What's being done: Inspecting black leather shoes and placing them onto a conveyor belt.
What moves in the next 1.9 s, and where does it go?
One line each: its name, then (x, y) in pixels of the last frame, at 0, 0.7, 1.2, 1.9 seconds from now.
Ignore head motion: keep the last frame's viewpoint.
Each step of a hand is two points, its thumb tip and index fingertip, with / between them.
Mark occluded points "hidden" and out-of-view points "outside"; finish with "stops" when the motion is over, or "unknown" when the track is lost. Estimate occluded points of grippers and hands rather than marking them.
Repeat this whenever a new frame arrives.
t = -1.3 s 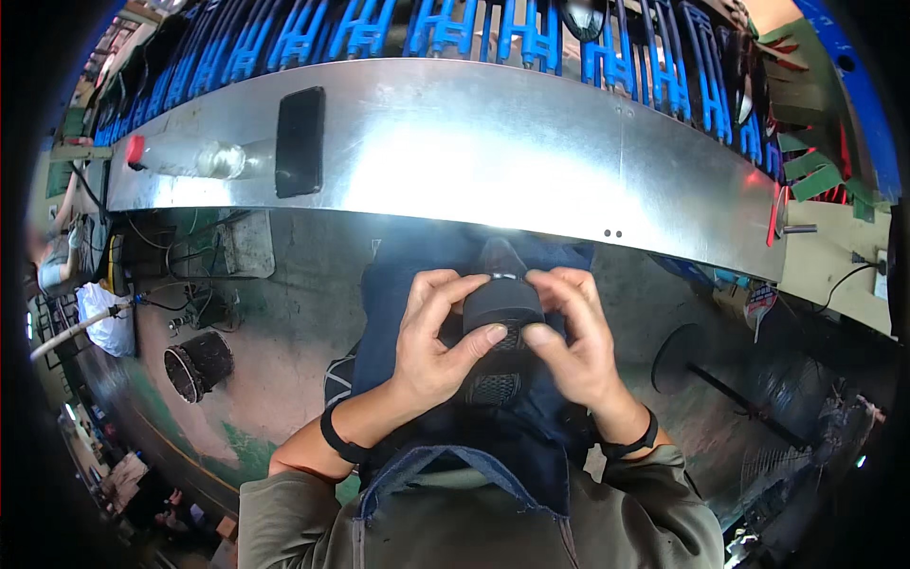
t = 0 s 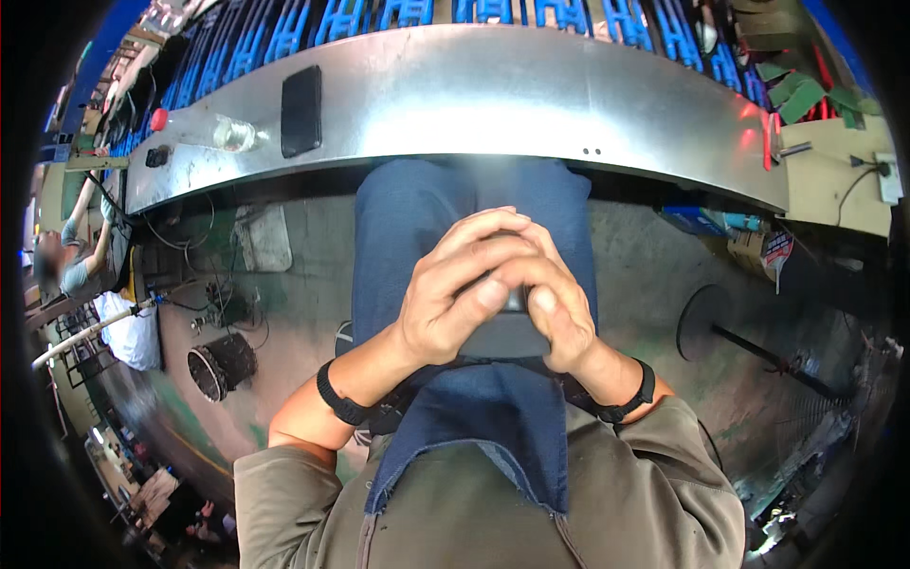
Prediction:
black leather lace-up shoe: (505, 327) (489, 259) (502, 304) (495, 267)
left hand: (497, 297)/(524, 246) (465, 353)/(401, 180) (511, 309)/(479, 214) (515, 236)/(478, 159)
right hand: (536, 305)/(489, 282) (532, 237)/(516, 164) (527, 292)/(535, 195) (511, 206)/(509, 163)

